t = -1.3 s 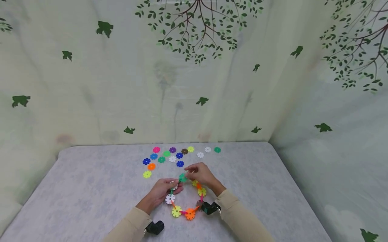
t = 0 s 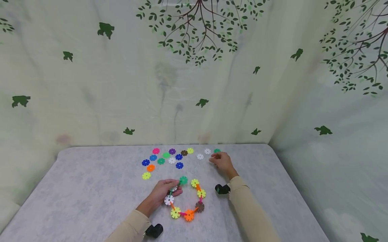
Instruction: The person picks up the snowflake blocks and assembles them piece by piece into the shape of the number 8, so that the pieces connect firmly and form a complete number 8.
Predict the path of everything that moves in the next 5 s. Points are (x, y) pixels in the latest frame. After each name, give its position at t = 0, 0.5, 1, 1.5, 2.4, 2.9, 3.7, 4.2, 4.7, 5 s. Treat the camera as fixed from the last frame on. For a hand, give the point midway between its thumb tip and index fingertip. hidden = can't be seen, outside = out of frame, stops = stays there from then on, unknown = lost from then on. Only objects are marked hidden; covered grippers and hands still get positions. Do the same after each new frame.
green snowflake block: (217, 151) (217, 153) (198, 168) (190, 178) (188, 178) stops
right hand: (204, 158) (212, 153) (194, 168) (186, 179) (184, 179) (182, 180) (187, 181) stops

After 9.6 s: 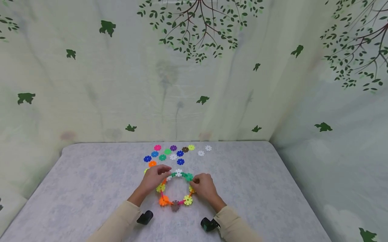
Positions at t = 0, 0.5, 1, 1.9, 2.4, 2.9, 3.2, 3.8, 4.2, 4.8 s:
multicolored snowflake block ring: (176, 190) (175, 187) (174, 186) (170, 186) (167, 187) stops
white snowflake block: (201, 153) (201, 153) (201, 153) (201, 153) (201, 153) (200, 154) (199, 157) (186, 168) (184, 170) (182, 170)
left hand: (166, 171) (174, 178) (175, 174) (175, 175) stops
right hand: (185, 185) (183, 183) (182, 183) (183, 183) (197, 155) (196, 156) (194, 158) (180, 167) (178, 169) (175, 168)

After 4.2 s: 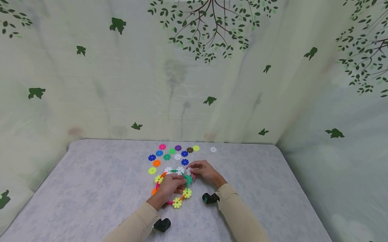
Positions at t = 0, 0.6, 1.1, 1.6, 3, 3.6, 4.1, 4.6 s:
white snowflake block: (213, 149) (213, 149) (213, 149) (213, 149) (213, 150) (211, 152) (189, 164) (187, 166)
right hand: (183, 169) (180, 169) (181, 173) (181, 173) (205, 150) (203, 153) (184, 161) (181, 163)

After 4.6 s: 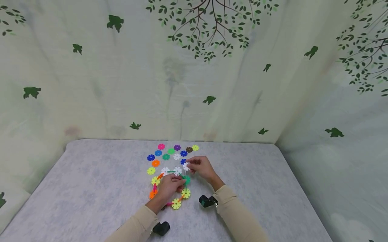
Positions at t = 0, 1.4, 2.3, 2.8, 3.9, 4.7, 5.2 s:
left hand: (179, 179) (177, 179) (177, 179) (177, 179) (171, 174) (173, 169) (172, 169)
right hand: (180, 163) (178, 170) (178, 171) (178, 171) (178, 170) (177, 170) (182, 161)

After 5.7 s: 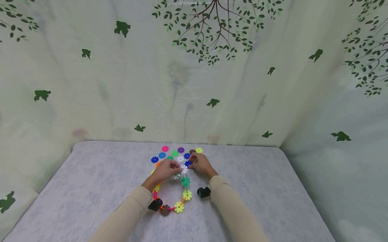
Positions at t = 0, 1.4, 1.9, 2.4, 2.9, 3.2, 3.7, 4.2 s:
multicolored snowflake block ring: (172, 194) (172, 194) (172, 195) (172, 196) (171, 198) (172, 200) (180, 201) (183, 200)
dark blue snowflake block: (188, 163) (189, 165) (188, 164) (188, 166) (187, 168) (185, 168) (182, 167) (178, 168)
right hand: (184, 164) (185, 162) (184, 162) (184, 164) (182, 166) (181, 165) (177, 166) (172, 171)

